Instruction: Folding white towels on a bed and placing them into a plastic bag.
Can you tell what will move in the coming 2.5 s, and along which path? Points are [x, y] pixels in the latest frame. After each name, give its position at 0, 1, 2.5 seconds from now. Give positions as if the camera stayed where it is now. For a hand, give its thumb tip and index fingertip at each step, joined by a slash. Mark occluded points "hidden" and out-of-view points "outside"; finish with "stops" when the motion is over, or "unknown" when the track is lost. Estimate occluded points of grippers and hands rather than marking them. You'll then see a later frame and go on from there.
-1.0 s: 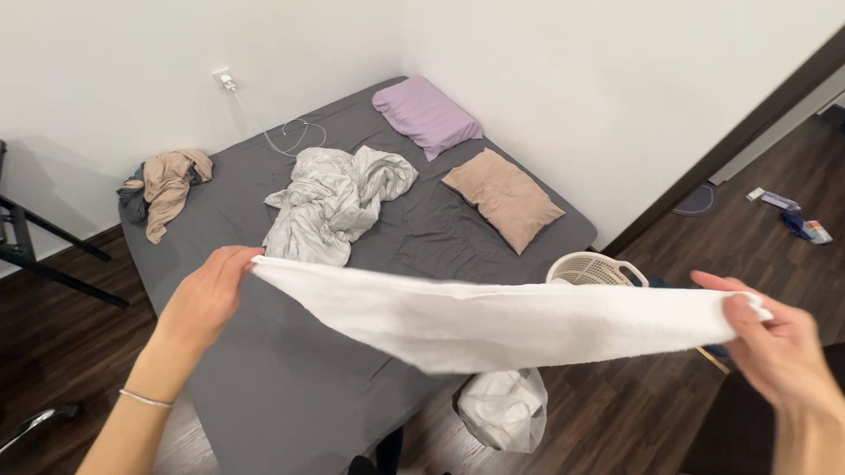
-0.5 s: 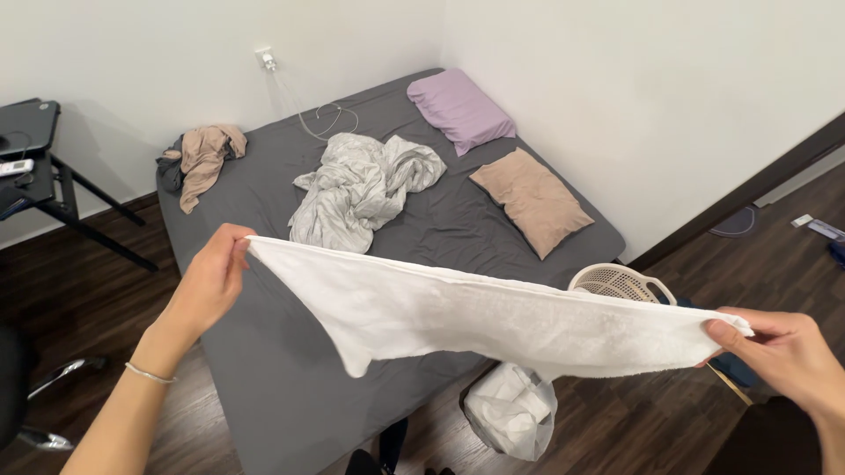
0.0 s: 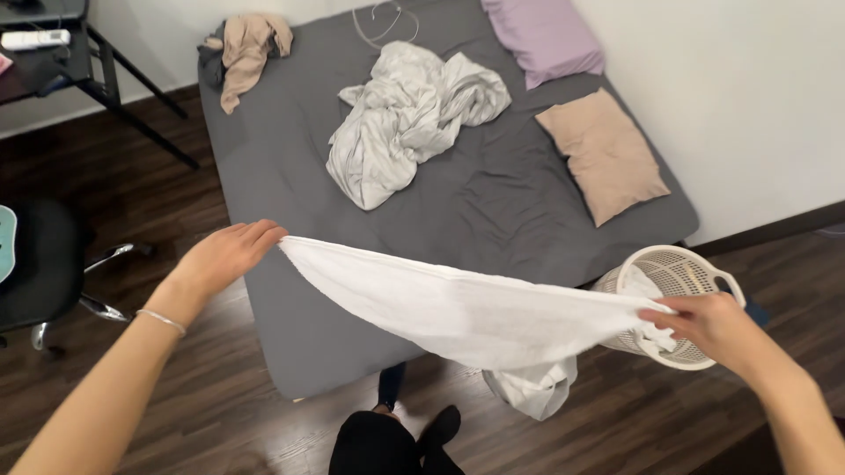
white towel: [473, 313] [380, 212] [388, 289]
left hand: [261, 252]/[281, 232] [260, 250]/[264, 241] [314, 271]/[312, 269]
right hand: [655, 326]/[652, 310] [504, 261]/[500, 251] [463, 259]/[465, 263]

